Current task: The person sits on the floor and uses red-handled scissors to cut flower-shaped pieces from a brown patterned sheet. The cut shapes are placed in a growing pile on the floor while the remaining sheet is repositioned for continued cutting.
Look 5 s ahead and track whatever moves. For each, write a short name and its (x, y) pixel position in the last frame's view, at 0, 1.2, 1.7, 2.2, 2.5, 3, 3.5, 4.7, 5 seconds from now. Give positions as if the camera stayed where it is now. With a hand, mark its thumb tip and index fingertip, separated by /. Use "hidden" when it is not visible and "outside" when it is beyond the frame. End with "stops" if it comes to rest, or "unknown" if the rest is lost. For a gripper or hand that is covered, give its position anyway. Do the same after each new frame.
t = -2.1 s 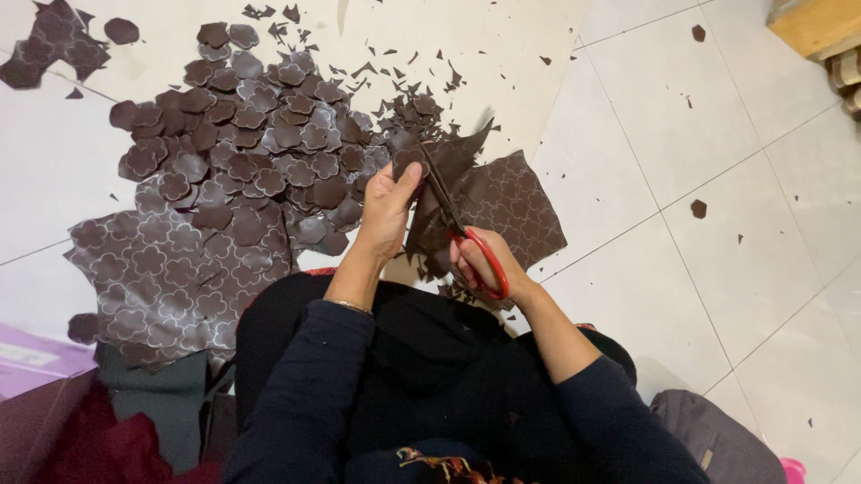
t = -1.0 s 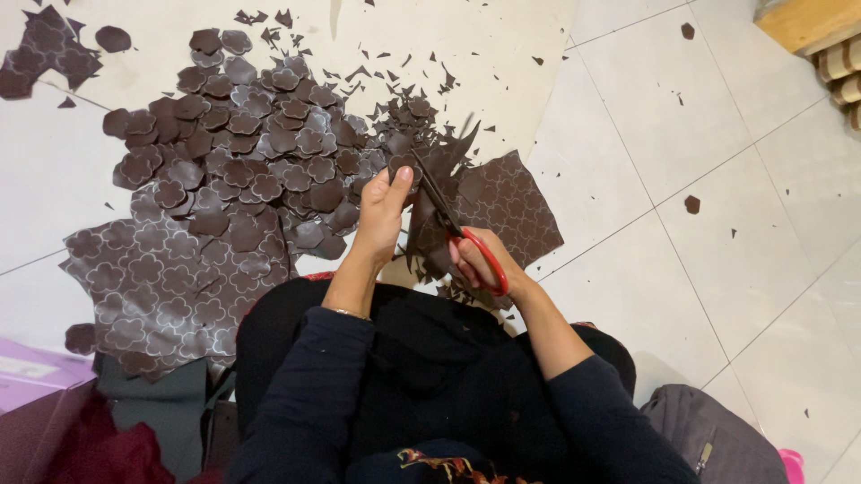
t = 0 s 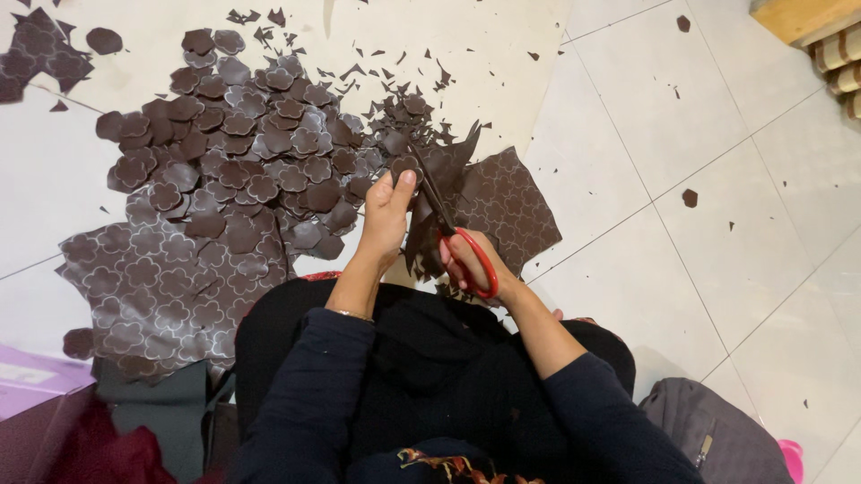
red-handled scissors: (451, 227) (469, 225) (471, 226) (478, 228) (477, 232) (474, 228) (470, 212) (453, 223) (455, 223)
brown flower-patterned sheet: (435, 196) (435, 212) (432, 203) (432, 204) (431, 207) (427, 200) (409, 151) (363, 162) (363, 162)
left hand: (409, 173)/(425, 174) (406, 175)/(422, 171) (406, 180)/(422, 176) (406, 182)/(421, 186) (407, 190)/(420, 195) (406, 185)/(421, 185) (411, 183)/(414, 173) (426, 188)/(414, 166) (426, 188)/(416, 168)
right hand: (456, 235)/(450, 261) (473, 228)/(478, 257) (472, 238)/(479, 255) (482, 228)/(489, 257) (489, 234)/(486, 265) (484, 223)/(492, 264) (464, 224)/(455, 235) (446, 235)/(445, 246) (450, 232)/(448, 253)

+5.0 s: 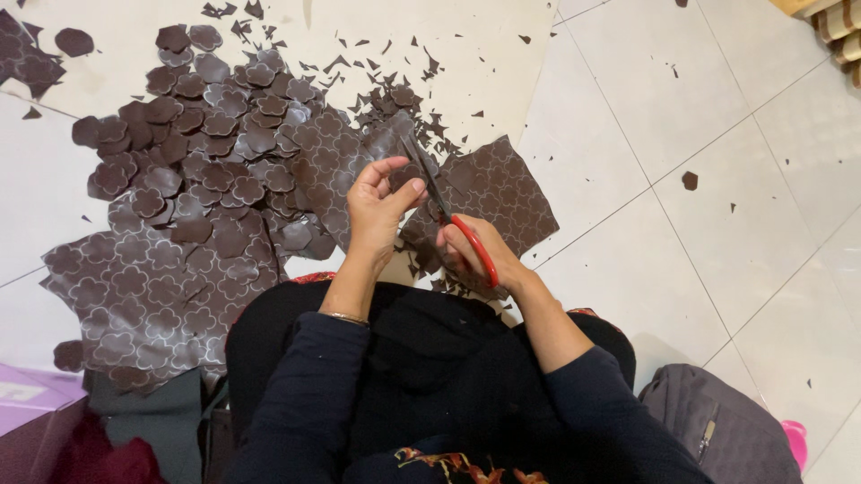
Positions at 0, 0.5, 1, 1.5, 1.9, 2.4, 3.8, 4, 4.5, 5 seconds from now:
left hand: (418, 181)/(407, 161) (418, 182)/(404, 169) (419, 182)/(414, 178) (421, 183)/(417, 176) (419, 183)/(416, 176) (421, 183)/(418, 178) (412, 187)/(410, 177) (410, 185)/(411, 180) (412, 181)/(413, 185) (414, 182)/(412, 189)
right hand: (445, 226)/(444, 247) (448, 225)/(452, 246) (450, 228)/(440, 236) (452, 220)/(438, 237) (456, 218)/(435, 237) (453, 222)/(436, 237) (449, 227)/(439, 229) (447, 227)/(439, 233) (458, 223)/(448, 244) (461, 223)/(430, 241)

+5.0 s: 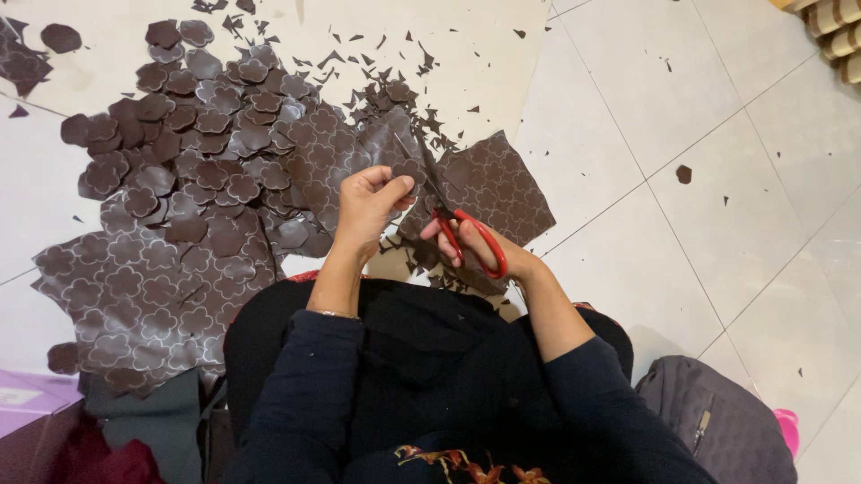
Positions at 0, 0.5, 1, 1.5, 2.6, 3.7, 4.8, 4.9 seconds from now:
red-handled scissors: (449, 212) (448, 214) (448, 215) (447, 215) (445, 215) (439, 213) (456, 195) (453, 194)
small brown flower cutout: (406, 172) (407, 174) (405, 174) (406, 174) (405, 175) (404, 178) (369, 165) (382, 169)
left hand: (410, 178)/(408, 185) (408, 179)/(409, 185) (407, 179)/(406, 189) (408, 179)/(408, 188) (406, 178)/(410, 182) (396, 168)/(403, 169) (363, 154)/(368, 150) (385, 160)/(387, 155)
right hand: (459, 220)/(427, 238) (469, 219)/(445, 249) (465, 218)/(434, 247) (464, 216)/(451, 253) (469, 212)/(427, 247) (441, 231)/(427, 232) (453, 215)/(442, 213) (450, 213)/(439, 217)

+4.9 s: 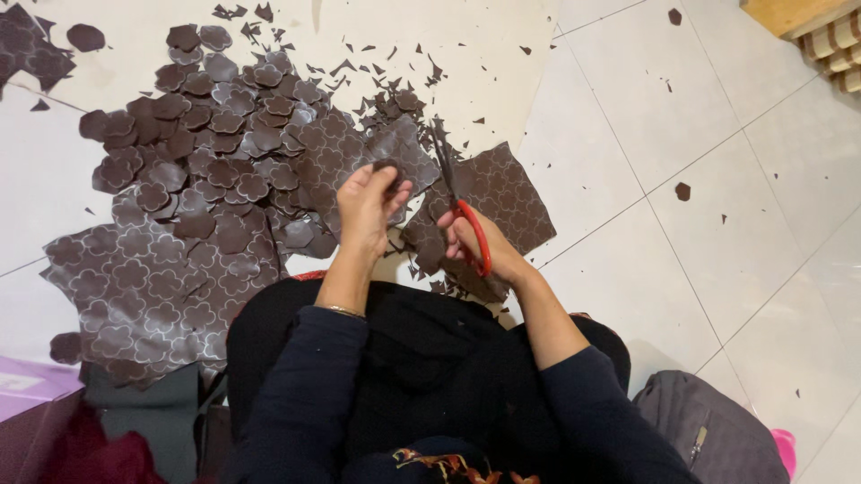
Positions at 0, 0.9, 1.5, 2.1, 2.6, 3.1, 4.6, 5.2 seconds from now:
red-handled scissors: (456, 202) (442, 222) (440, 222) (440, 224) (444, 218) (478, 188) (520, 166) (503, 173)
brown flower-patterned sheet: (355, 155) (355, 155) (355, 155) (355, 155) (355, 155) (355, 155) (431, 170) (372, 149)
small brown flower cutout: (387, 175) (398, 178) (397, 178) (401, 182) (404, 185) (273, 137) hidden hidden
left hand: (390, 166)/(393, 162) (409, 176)/(405, 170) (408, 177)/(405, 173) (411, 178)/(408, 176) (415, 184)/(412, 182) (286, 146)/(247, 130) (385, 186)/(385, 167) (343, 151)/(341, 132)
right hand: (453, 221)/(441, 224) (442, 239)/(431, 245) (445, 242)/(438, 249) (461, 231)/(427, 251) (462, 226)/(444, 253) (494, 185)/(448, 203) (474, 169)/(496, 172) (492, 175)/(473, 189)

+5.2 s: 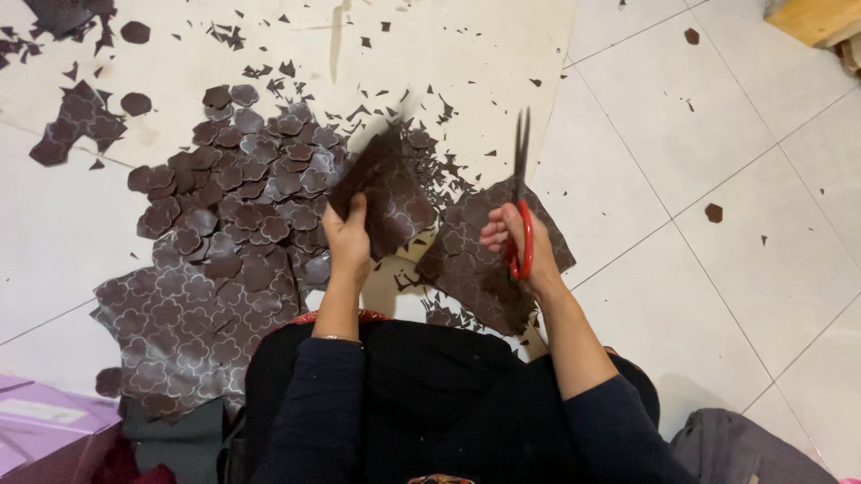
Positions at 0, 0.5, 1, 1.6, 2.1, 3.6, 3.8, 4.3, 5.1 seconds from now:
red-handled scissors: (519, 202) (482, 250) (471, 257) (468, 264) (469, 263) (471, 256) (472, 253) (496, 240) (477, 265)
brown flower-patterned sheet: (383, 188) (349, 151) (373, 160) (378, 162) (372, 164) (367, 169) (371, 165) (374, 175) (372, 186)
left hand: (360, 188)/(359, 169) (331, 183)/(329, 168) (384, 199)/(358, 174) (387, 199)/(364, 187) (384, 197)/(362, 188) (390, 201)/(364, 183) (361, 194)/(356, 180) (380, 208)/(374, 191) (376, 196)/(373, 186)
right hand: (507, 205)/(490, 218) (484, 260)/(468, 271) (465, 276)/(456, 277) (467, 284)/(459, 287) (467, 281)/(481, 293) (465, 266)/(465, 286) (465, 266)/(462, 277) (489, 256)/(488, 269) (478, 287)/(478, 276)

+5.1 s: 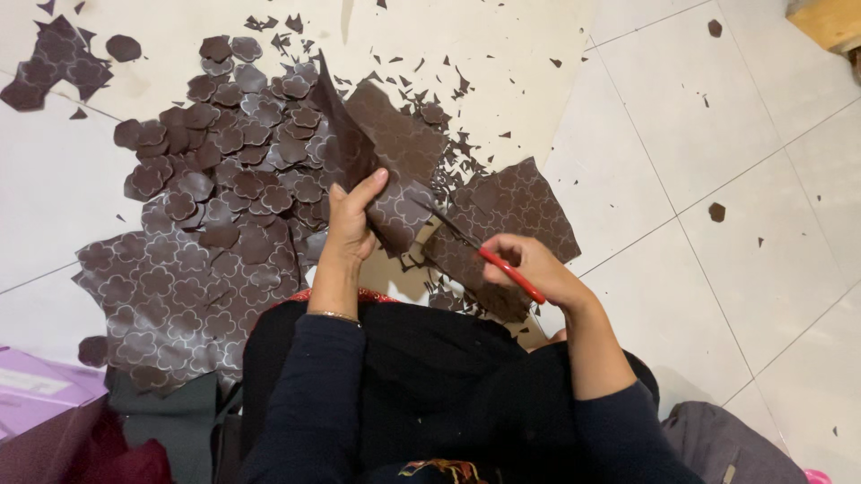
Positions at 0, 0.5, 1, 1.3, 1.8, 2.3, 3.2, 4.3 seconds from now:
brown flower-patterned sheet: (381, 161) (382, 154) (387, 168) (387, 165) (385, 163) (387, 165) (386, 161) (403, 169)
left hand: (382, 172)/(379, 161) (381, 177)/(380, 157) (386, 181)/(383, 164) (392, 184)/(384, 162) (391, 186)/(383, 158) (396, 190)/(384, 157) (397, 185)/(388, 157) (392, 179)/(391, 163)
right hand: (481, 272)/(480, 261) (490, 267)/(488, 272) (477, 271)/(475, 275) (469, 273)/(480, 283) stops

